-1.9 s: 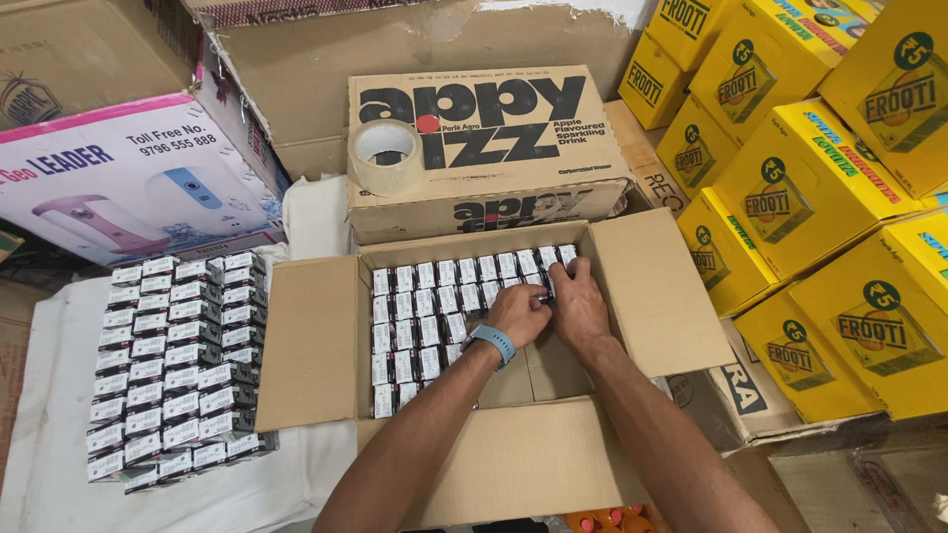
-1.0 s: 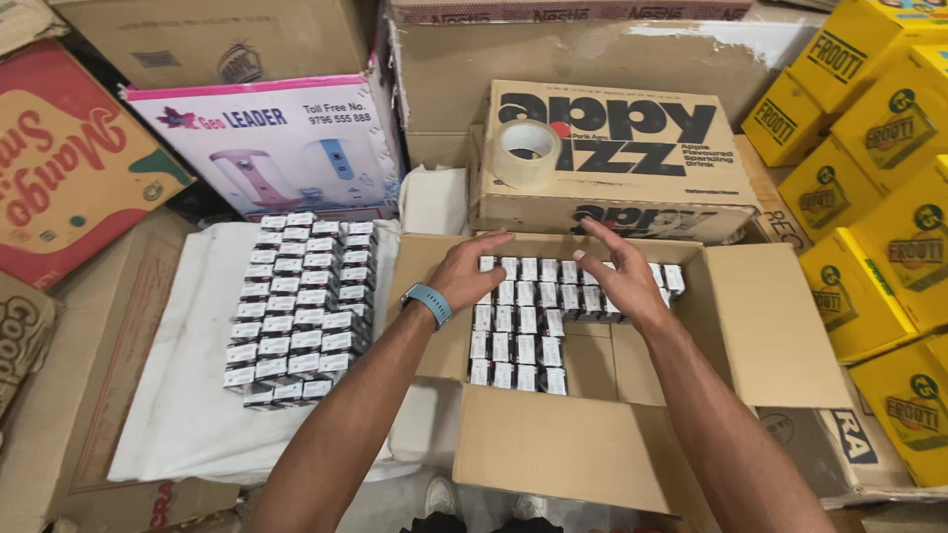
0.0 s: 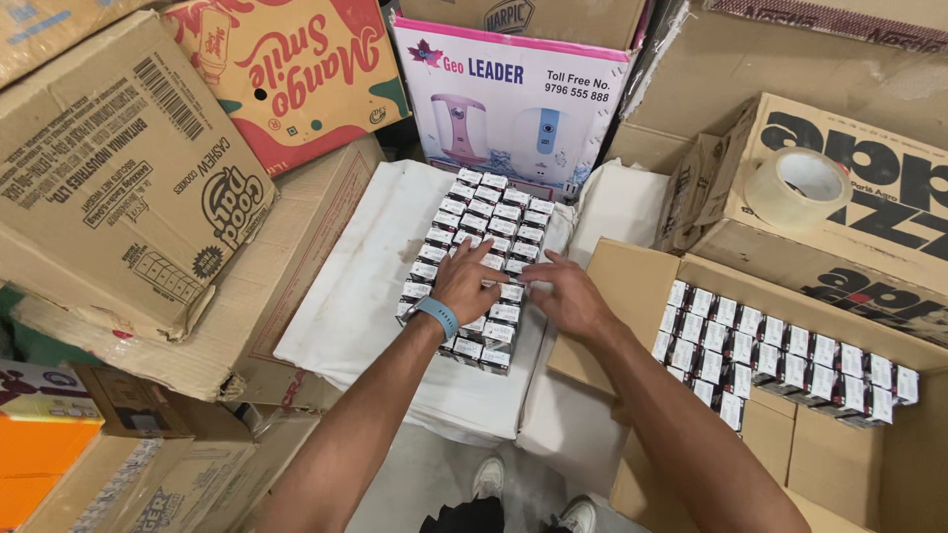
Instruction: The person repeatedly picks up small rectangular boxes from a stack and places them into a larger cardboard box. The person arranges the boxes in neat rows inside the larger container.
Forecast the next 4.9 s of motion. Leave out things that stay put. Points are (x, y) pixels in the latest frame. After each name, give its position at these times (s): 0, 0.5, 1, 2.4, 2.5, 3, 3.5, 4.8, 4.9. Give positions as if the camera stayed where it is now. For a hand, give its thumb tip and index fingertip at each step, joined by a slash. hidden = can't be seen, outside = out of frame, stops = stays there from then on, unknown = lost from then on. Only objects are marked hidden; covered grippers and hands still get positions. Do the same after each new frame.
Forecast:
small black and white carton: (514, 275) (510, 282) (548, 243) outside (947, 402) (921, 407) (912, 412) (899, 421) (898, 419)
left hand: (498, 287)/(510, 280) (499, 289)/(512, 274) (537, 236)/(552, 221) outside outside (934, 417)/(944, 398) (932, 419)/(936, 396) (908, 452)/(913, 429) (900, 445)/(915, 424)
right hand: (531, 293)/(517, 280) (524, 291)/(513, 272) (567, 250)/(559, 223) outside outside outside outside/(947, 417) outside outside

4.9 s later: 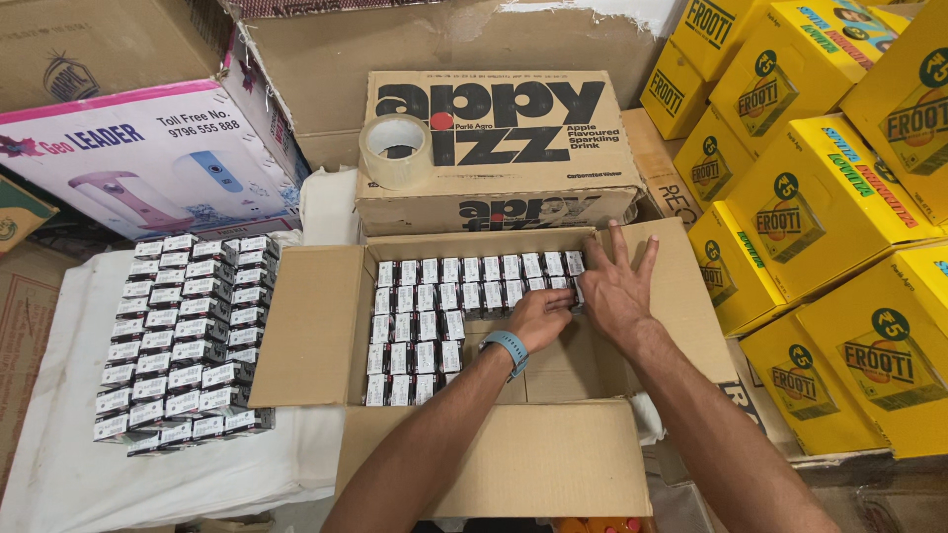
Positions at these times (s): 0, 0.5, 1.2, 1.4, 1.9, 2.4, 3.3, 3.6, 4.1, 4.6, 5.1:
small black and white carton: hidden hidden hidden hidden (170, 385) (176, 364) (399, 288) (476, 309) (486, 335) (475, 330) (477, 329)
left hand: (566, 316)/(576, 293) (468, 289)/(483, 253) (173, 360)/(191, 307) (110, 395)/(130, 347) (147, 409)/(175, 372) (172, 373)/(183, 341) (377, 295)/(393, 266) (464, 322)/(466, 289) (467, 340)/(475, 327) (457, 348)/(455, 335) (441, 352)/(447, 326)
right hand: (593, 293)/(586, 290) (507, 277)/(511, 225) (260, 342)/(248, 294) (198, 373)/(175, 343) (197, 397)/(175, 390) (182, 371)/(168, 359) (408, 305)/(402, 266) (471, 345)/(472, 292) (495, 354)/(473, 322) (476, 354)/(460, 321) (465, 344)/(467, 304)

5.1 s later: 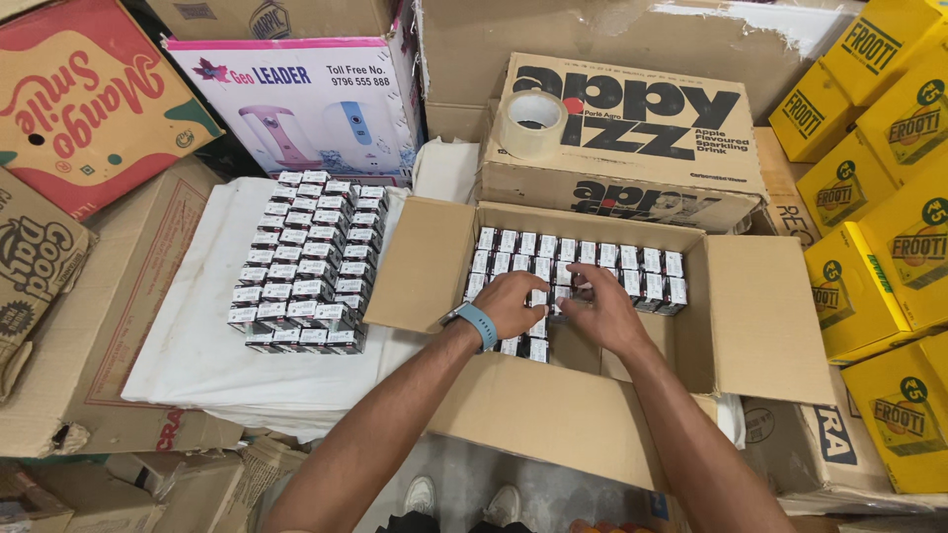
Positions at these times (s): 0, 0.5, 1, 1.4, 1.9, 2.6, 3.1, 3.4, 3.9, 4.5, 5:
small black and white carton: hidden hidden hidden (311, 310) (323, 311) (382, 236) (531, 247) (600, 268) (598, 302) (582, 305) (585, 305)
left hand: (542, 303)/(547, 284) (423, 286)/(435, 248) (299, 294)/(318, 273) (300, 326)/(312, 303) (311, 311)/(325, 298) (359, 236)/(375, 221) (517, 247)/(534, 232) (589, 271)/(598, 254) (588, 303)/(598, 296) (569, 305)/(576, 296) (561, 289)/(572, 282)
right hand: (561, 304)/(568, 269) (472, 276)/(480, 231) (343, 293)/(336, 259) (329, 324)/(320, 300) (331, 322)/(324, 300) (393, 248)/(385, 213) (543, 260)/(543, 224) (616, 287)/(618, 251) (606, 322)/(603, 283) (591, 320)/(583, 287) (592, 322)/(584, 283)

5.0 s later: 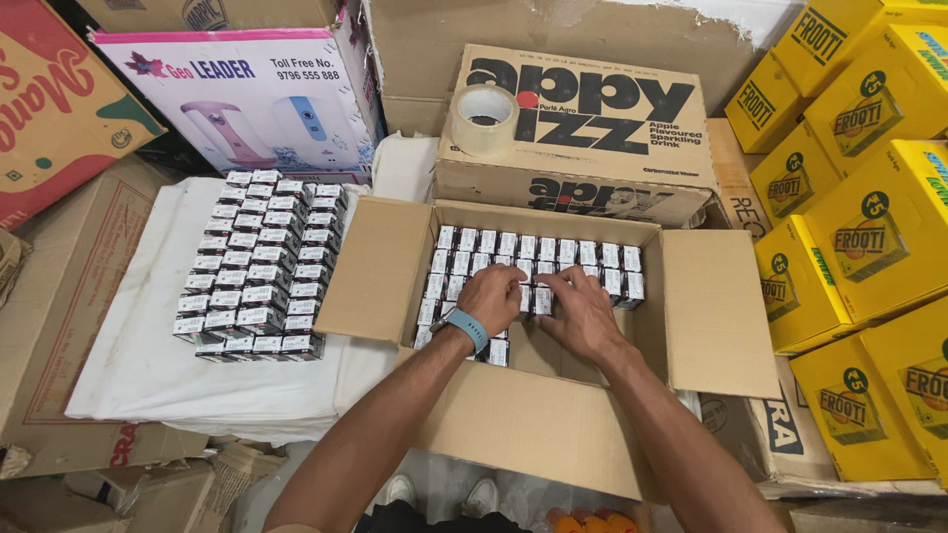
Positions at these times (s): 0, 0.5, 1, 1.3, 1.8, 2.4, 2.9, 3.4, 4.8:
small black and white carton: hidden hidden hidden hidden (228, 315) (233, 323) (206, 271) (356, 231) (572, 298)
left hand: (513, 287)/(525, 280) (448, 263)/(462, 231) (283, 260)/(296, 227) (195, 282)/(208, 250) (202, 324)/(210, 305) (216, 330)/(223, 311) (184, 273)/(193, 247) (337, 230)/(345, 202) (557, 309)/(563, 295)
right hand: (544, 320)/(536, 281) (514, 269)/(522, 223) (332, 269)/(335, 220) (238, 293)/(236, 250) (240, 322)/(229, 299) (231, 334)/(232, 308) (206, 285)/(210, 254) (367, 239)/(372, 206) (581, 321)/(565, 284)

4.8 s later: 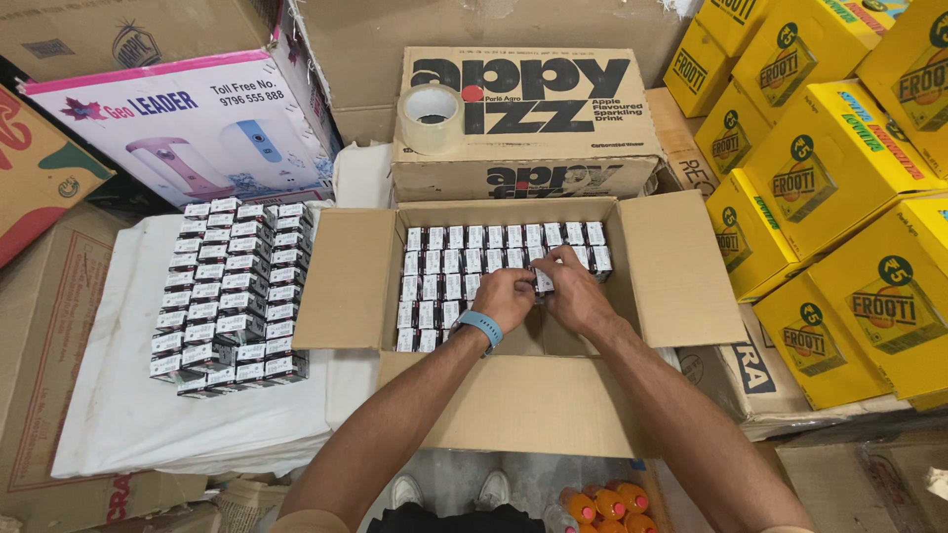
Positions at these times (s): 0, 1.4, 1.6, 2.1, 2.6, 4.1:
left hand: (531, 292)/(536, 278) (451, 282)/(461, 258) (391, 282)/(401, 254) (213, 306)/(222, 273) (153, 338)/(160, 309) (156, 290)/(172, 262)
right hand: (555, 300)/(535, 267) (493, 279)/(496, 245) (441, 273)/(444, 234) (270, 297)/(272, 256) (188, 331)/(187, 297) (197, 287)/(193, 258)

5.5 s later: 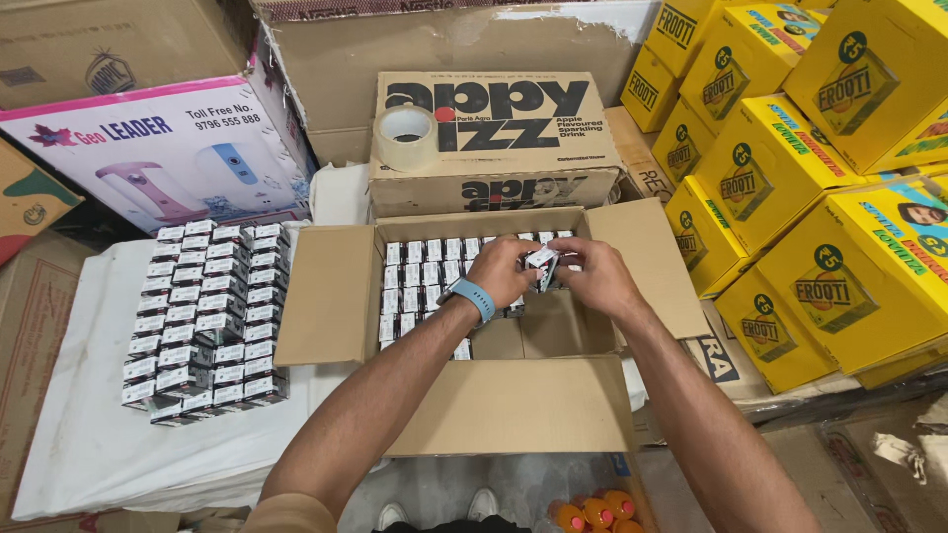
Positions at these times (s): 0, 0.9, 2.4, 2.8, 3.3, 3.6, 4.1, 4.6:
small black and white carton: (542, 266) (535, 294) stops
small black and white carton: hidden hidden hidden hidden (183, 328) (186, 334) (169, 306) (220, 259)
left hand: (537, 274)/(540, 247) (533, 310)/(531, 290) (256, 292)/(267, 243) (129, 327)/(138, 276) (164, 348)/(172, 324) (176, 349)/(178, 322) (163, 316)/(168, 295) (214, 264)/(214, 236)
right hand: (558, 275)/(550, 243) (544, 308)/(528, 277) (330, 277)/(332, 228) (228, 304)/(221, 260) (203, 339)/(196, 313) (199, 346)/(194, 321) (176, 314)/(169, 284) (225, 268)/(222, 232)

